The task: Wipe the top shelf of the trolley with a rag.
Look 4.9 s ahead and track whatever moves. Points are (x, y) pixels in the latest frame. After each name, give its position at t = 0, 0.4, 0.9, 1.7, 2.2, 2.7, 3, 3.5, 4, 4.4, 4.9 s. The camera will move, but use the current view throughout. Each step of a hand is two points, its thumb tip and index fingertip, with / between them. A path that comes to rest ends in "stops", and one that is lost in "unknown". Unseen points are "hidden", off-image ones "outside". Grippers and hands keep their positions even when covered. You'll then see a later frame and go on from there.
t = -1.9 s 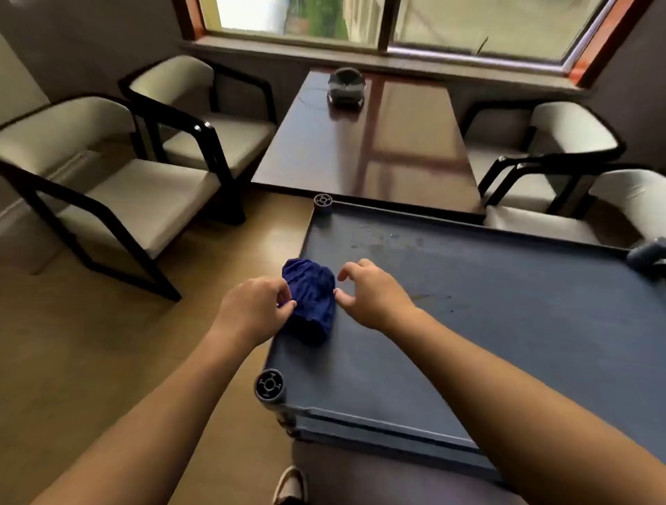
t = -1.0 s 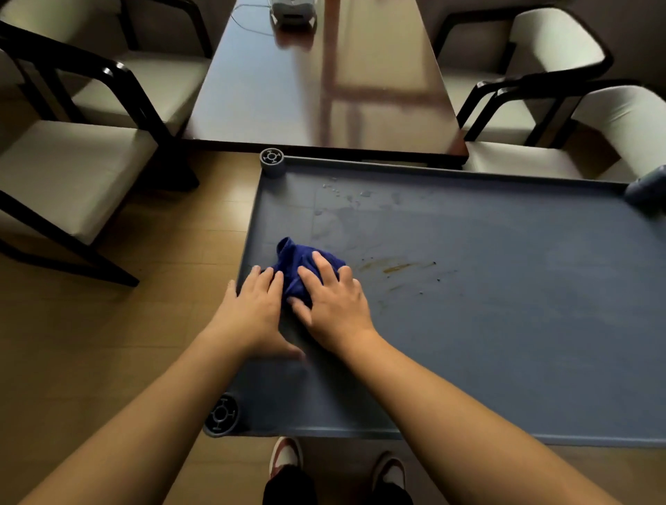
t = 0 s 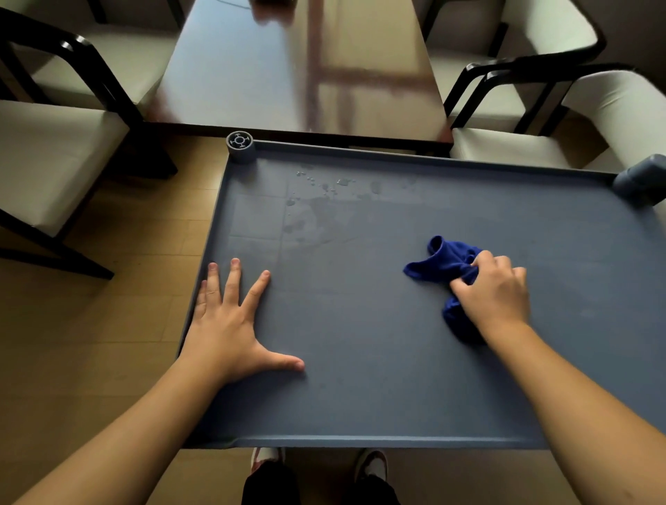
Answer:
blue rag: (453, 276) (314, 226) (304, 227) (345, 210) (288, 180) (464, 213) (322, 209) (383, 231) (373, 268) (306, 340) (499, 336)
left hand: (304, 364)/(262, 265) (309, 360)/(241, 251) (311, 358)/(245, 250) (305, 318)/(256, 219) (303, 316)/(260, 217) (307, 313)/(262, 216) (298, 323)/(260, 221) (298, 326)/(260, 222) (296, 324)/(260, 224) (290, 325)/(258, 227) (295, 335)/(262, 230)
right hand: (460, 280)/(476, 270) (306, 243)/(306, 223) (310, 239)/(311, 232) (346, 213)/(347, 198) (297, 189)/(299, 185) (467, 208)/(471, 197) (313, 222)/(311, 209) (391, 236)/(394, 224) (367, 288)/(367, 268) (323, 365)/(326, 357) (499, 336)/(500, 322)

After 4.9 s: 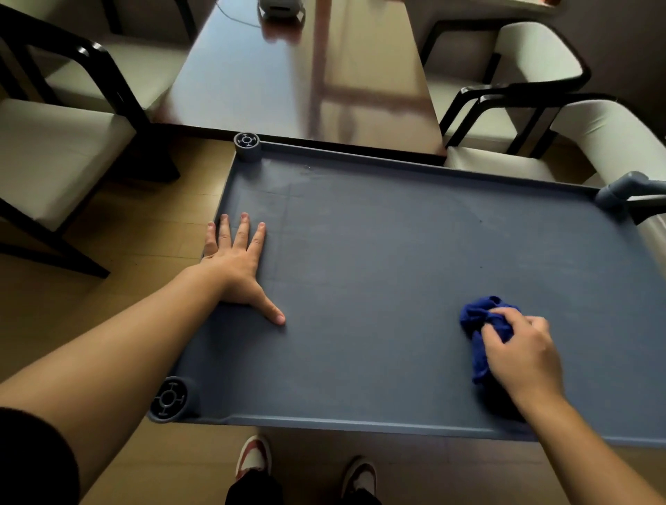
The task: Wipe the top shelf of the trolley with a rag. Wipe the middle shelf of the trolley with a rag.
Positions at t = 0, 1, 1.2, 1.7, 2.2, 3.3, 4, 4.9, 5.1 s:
blue rag: (486, 331) (537, 296) (432, 275) (536, 321) (480, 305) (338, 501) (294, 362) (355, 349) (264, 337)
right hand: (486, 330)/(487, 318) (549, 295)/(552, 287) (439, 289)/(440, 269) (554, 342)/(556, 329) (484, 301)/(484, 284) outside/(334, 493) (294, 353)/(296, 344) (348, 344)/(347, 329) (272, 341)/(267, 330)

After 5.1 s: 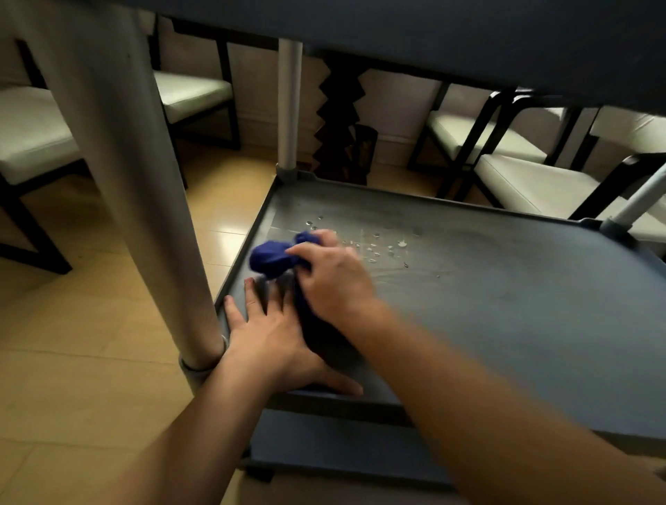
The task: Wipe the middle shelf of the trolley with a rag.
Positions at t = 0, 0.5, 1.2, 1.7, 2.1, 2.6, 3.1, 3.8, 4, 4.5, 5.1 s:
blue rag: (284, 259) (464, 285) (277, 227) (467, 247) (314, 211) (420, 225) (314, 229) (506, 286) (401, 270) (444, 308) (427, 274)
left hand: (359, 380)/(292, 272) (358, 385)/(291, 277) (362, 357)/(299, 258) (367, 361)/(299, 262) (365, 361)/(298, 260) (365, 361)/(298, 260) (363, 356)/(297, 261) (364, 355)/(300, 262) (355, 369)/(302, 267) (346, 380)/(301, 268) (348, 377)/(303, 267)
right hand: (298, 264)/(289, 252) (479, 280)/(473, 274) (284, 224)/(278, 215) (480, 241)/(475, 237) (322, 202)/(315, 193) (441, 221)/(434, 218) (323, 227)/(315, 220) (494, 261)/(485, 252) (399, 254)/(388, 242) (453, 307)/(450, 297) (432, 270)/(423, 253)

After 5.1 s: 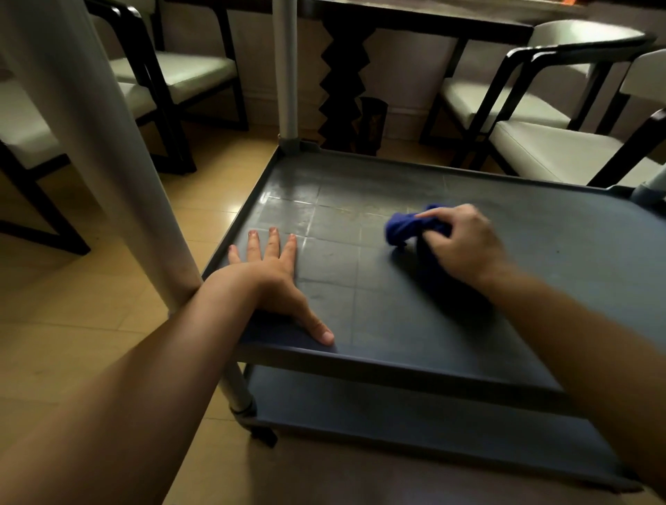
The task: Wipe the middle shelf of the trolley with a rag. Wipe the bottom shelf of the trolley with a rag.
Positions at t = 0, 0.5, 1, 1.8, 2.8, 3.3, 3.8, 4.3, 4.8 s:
blue rag: (421, 237) (481, 247) (476, 279) (322, 384) (318, 380) (429, 386) (294, 346) (466, 375) (306, 331)
left hand: (332, 335)/(296, 235) (333, 332)/(298, 232) (340, 336)/(316, 242) (309, 413)/(296, 382) (321, 419)/(290, 350) (326, 419)/(292, 343) (325, 410)/(285, 341) stops
right hand: (427, 233)/(418, 216) (486, 252)/(485, 243) (476, 248)/(474, 227) (314, 402)/(306, 358) (321, 384)/(319, 367) (431, 377)/(432, 359) (297, 349)/(298, 339) (468, 370)/(473, 355) (309, 331)/(310, 316)

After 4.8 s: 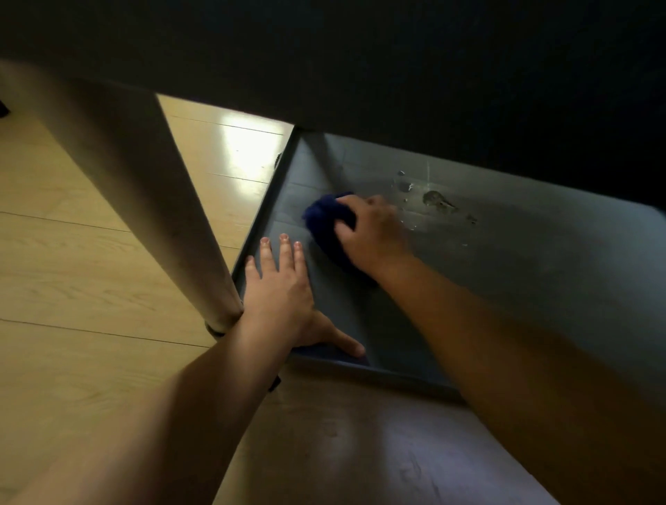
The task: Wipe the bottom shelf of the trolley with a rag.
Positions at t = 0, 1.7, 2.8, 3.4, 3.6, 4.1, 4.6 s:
blue rag: (330, 224) (530, 244) (446, 214) (382, 235) (344, 274) (525, 322) (440, 339)
left hand: (359, 341)/(296, 236) (362, 348)/(314, 236) (364, 348)/(313, 236) (365, 350)/(317, 239) (363, 348)/(316, 238) (367, 349)/(316, 237) (403, 369)/(373, 265)
right hand: (335, 223)/(337, 203) (560, 242)/(570, 236) (460, 215)/(454, 200) (393, 234)/(390, 209) (351, 289)/(343, 266) (530, 338)/(528, 312) (449, 340)/(446, 320)

